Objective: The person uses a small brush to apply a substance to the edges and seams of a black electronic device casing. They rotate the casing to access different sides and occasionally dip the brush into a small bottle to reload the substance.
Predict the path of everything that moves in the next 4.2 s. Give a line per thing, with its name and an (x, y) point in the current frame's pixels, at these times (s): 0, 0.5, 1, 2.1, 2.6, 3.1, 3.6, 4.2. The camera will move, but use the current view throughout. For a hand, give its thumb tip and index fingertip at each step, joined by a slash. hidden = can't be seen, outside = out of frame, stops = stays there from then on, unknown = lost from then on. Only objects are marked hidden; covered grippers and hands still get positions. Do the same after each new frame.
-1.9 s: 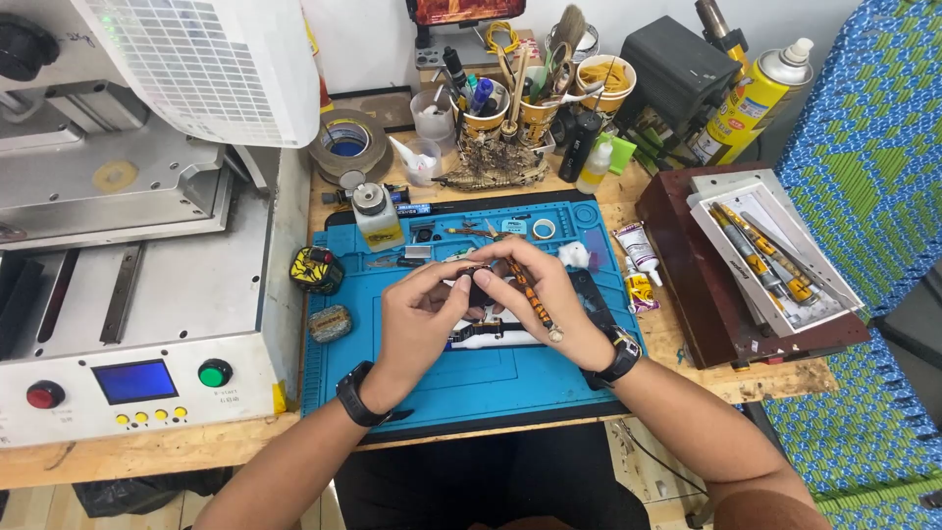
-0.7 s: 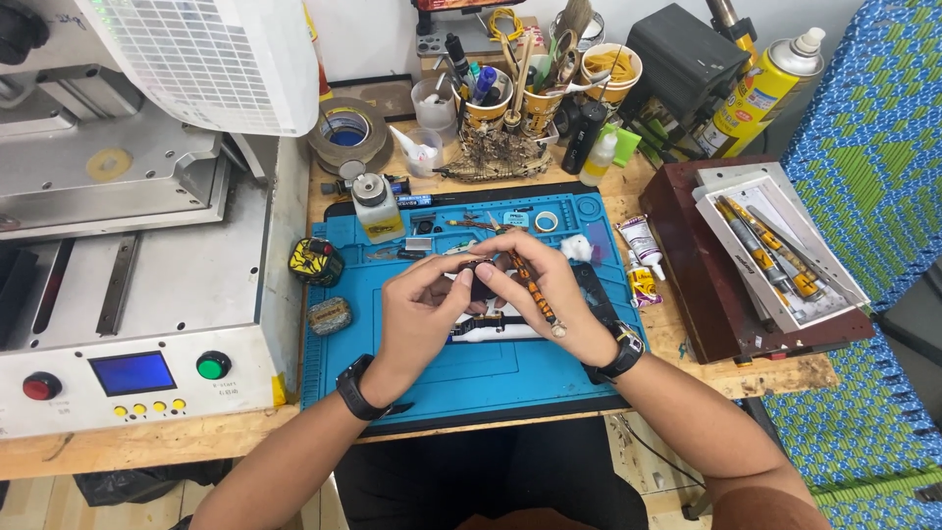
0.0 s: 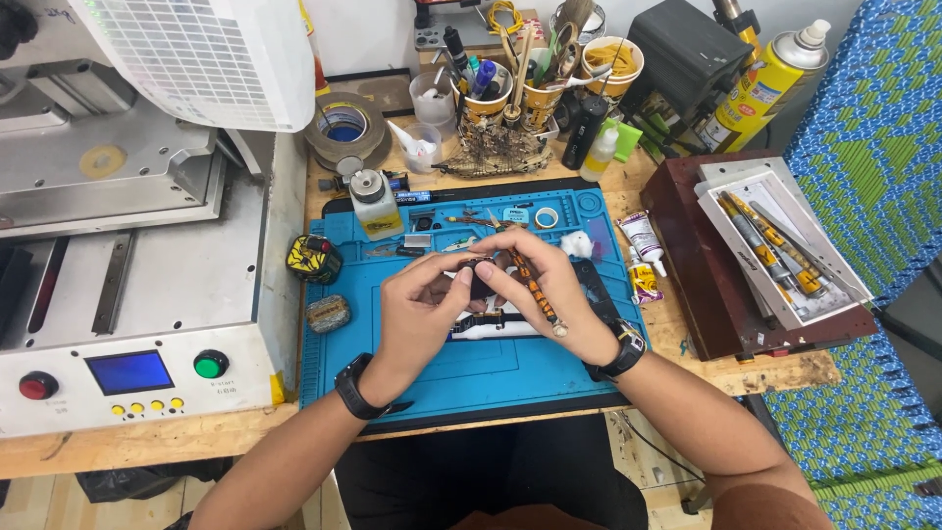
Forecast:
orange and black patterned applicator tool: (536, 290) (536, 292) (535, 292) (537, 294) (537, 294) (535, 292) (536, 293) (561, 269)
left hand: (467, 271)/(481, 252) (469, 273)/(483, 254) (470, 274)/(484, 254) (474, 280)/(483, 258) (477, 288)/(487, 270) (476, 286)/(487, 269) (477, 286)/(488, 269) (466, 277)/(479, 260)
right hand: (480, 267)/(475, 246) (481, 267)/(474, 248) (481, 267)/(474, 249) (488, 274)/(482, 255) (488, 279)/(481, 259) (488, 278)/(481, 259) (488, 278)/(481, 259) (523, 240)/(508, 224)

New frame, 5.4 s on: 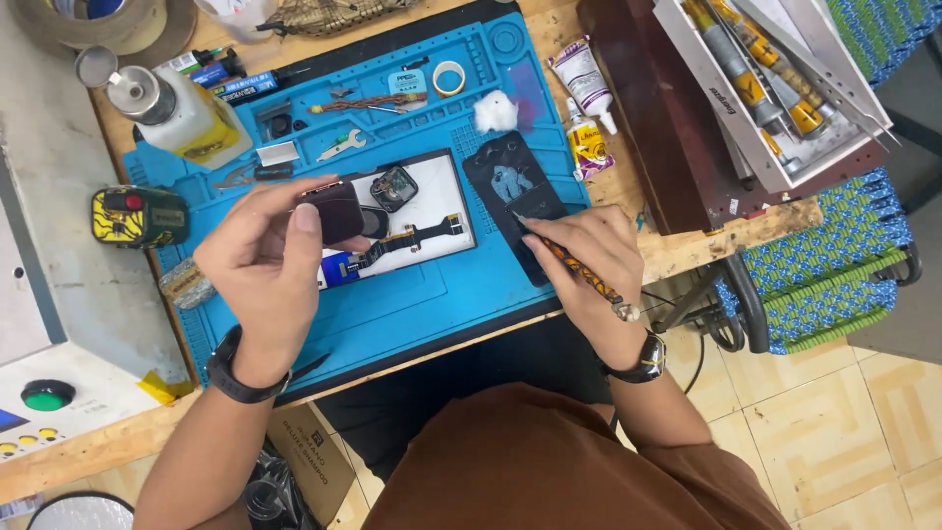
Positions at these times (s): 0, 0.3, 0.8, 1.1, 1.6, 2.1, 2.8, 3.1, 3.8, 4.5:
black smartwatch casing: (336, 213) (335, 213) (326, 231) (315, 265) (317, 305) (324, 299) (317, 297) (320, 298) (293, 264) (316, 267)
orange and black patterned applicator tool: (578, 268) (567, 259) (635, 296) (485, 307) (444, 287) (462, 286) (574, 279) (487, 286) (409, 269) (416, 272)
left hand: (312, 208)/(328, 188) (315, 208)/(331, 188) (312, 225)/(323, 201) (299, 261)/(316, 235) (308, 302)/(324, 275) (318, 292)/(331, 269) (308, 291)/(324, 264) (312, 291)/(328, 264) (275, 265)/(296, 232) (298, 267)/(320, 232)
right hand: (525, 238)/(526, 226) (518, 229)/(519, 217) (574, 260)/(557, 250) (393, 334)/(366, 277) (393, 321)/(363, 287) (383, 325)/(365, 288) (478, 309)/(452, 258) (424, 324)/(379, 290) (350, 297)/(333, 234) (341, 256)/(331, 227)

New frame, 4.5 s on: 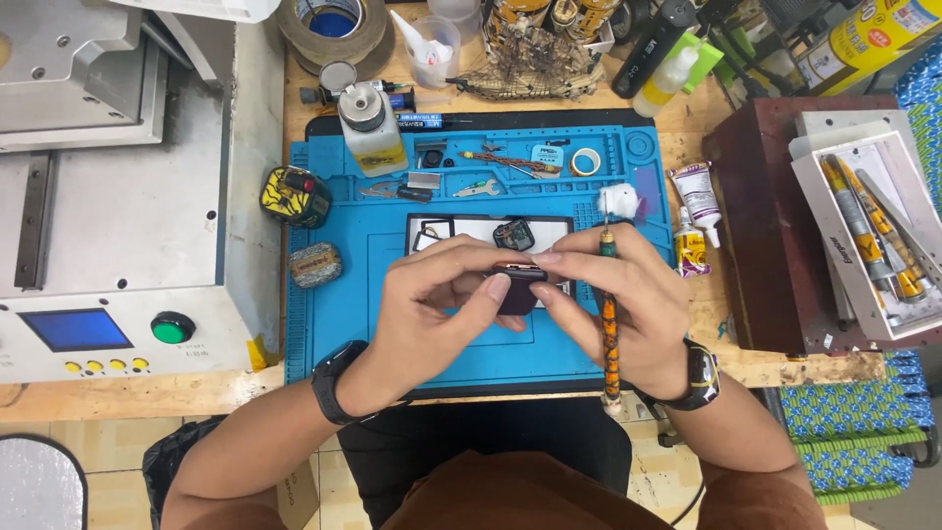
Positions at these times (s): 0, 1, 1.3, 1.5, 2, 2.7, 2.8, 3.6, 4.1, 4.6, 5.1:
right hand: (536, 285)/(550, 261) (537, 271)/(541, 248) (536, 271)/(537, 246) (540, 264)/(532, 243) (543, 264)/(535, 239) (541, 267)/(535, 245) (542, 266)/(535, 245) (540, 274)/(533, 252) stops

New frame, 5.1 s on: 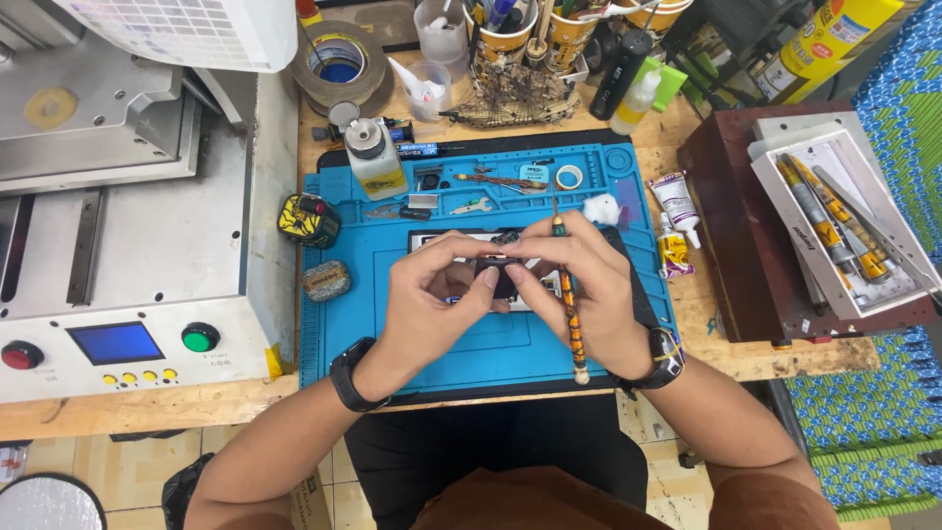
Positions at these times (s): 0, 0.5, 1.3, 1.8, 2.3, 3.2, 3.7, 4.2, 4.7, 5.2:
black smartwatch casing: (496, 277) (497, 277) (497, 273) (493, 257) (498, 251) (495, 247) (495, 264) (488, 277) stops
orange and black patterned applicator tool: (568, 294) (569, 294) (571, 293) (749, 317) (684, 363) (669, 335) (743, 218) (628, 245) stops
left hand: (498, 273)/(509, 249) (498, 273)/(510, 249) (496, 271)/(507, 247) (486, 253)/(501, 236) (490, 249)/(500, 231) (493, 248)/(497, 230) (493, 268)/(503, 244) (492, 284)/(499, 252) stops
right hand: (515, 264)/(507, 244) (516, 264)/(508, 244) (516, 260)/(508, 240) (757, 254)/(755, 212) (649, 327)/(665, 317) (631, 304)/(631, 298) (676, 224)/(651, 216) (560, 264)/(544, 257) (553, 265)/(539, 257) (548, 264)/(536, 255)

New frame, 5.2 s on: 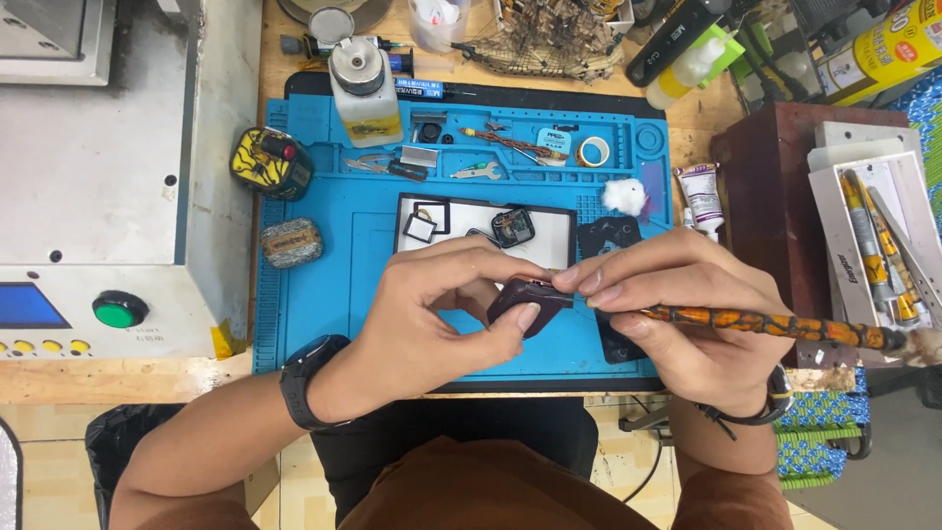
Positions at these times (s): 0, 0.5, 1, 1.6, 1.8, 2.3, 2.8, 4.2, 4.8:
black smartwatch casing: (527, 306) (524, 272) (527, 268) (521, 265) (518, 264) (513, 256) (520, 238) (508, 250) (548, 243)
orange and black patterned applicator tool: (736, 319) (718, 299) (633, 284) (621, 280) (619, 280) (614, 273) (608, 260) (589, 252) (656, 259)
left hand: (533, 315)/(546, 275) (523, 278)/(538, 246) (525, 276)/(537, 242) (521, 264)/(534, 234) (520, 262)/(534, 232) (516, 251)/(529, 225) (523, 220)/(529, 203) (512, 243)/(519, 220) (346, 99)/(292, 54)
right hand: (623, 318)/(602, 298) (674, 249)/(622, 228) (554, 267)/(566, 227) (554, 254)/(554, 221) (548, 256)/(549, 223) (549, 246)/(549, 214) (551, 235)/(553, 193) (529, 238)/(533, 186) (578, 234)/(589, 194)

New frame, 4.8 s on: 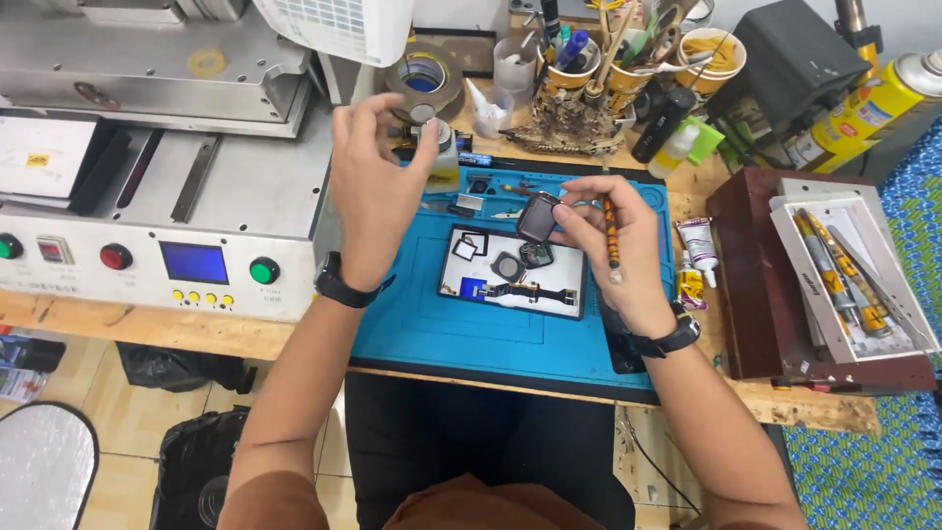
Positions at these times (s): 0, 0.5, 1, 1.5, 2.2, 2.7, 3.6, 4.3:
orange and black patterned applicator tool: (609, 228) (613, 228) (616, 230) (616, 231) (646, 229) (669, 364) (675, 351) (679, 225)
left hand: (428, 125)/(405, 105) (473, 146)/(419, 84) (467, 154)/(429, 92) (485, 153)/(460, 119) (549, 221)/(554, 205) (556, 221)/(557, 202) (552, 224)/(557, 197) (541, 238)/(553, 201)
right hand: (557, 210)/(565, 187) (559, 207)/(567, 185) (564, 209)/(570, 185) (563, 209)/(571, 184) (625, 181)/(625, 151) (637, 333)/(643, 320) (652, 319)/(648, 312) (629, 225)/(610, 220)

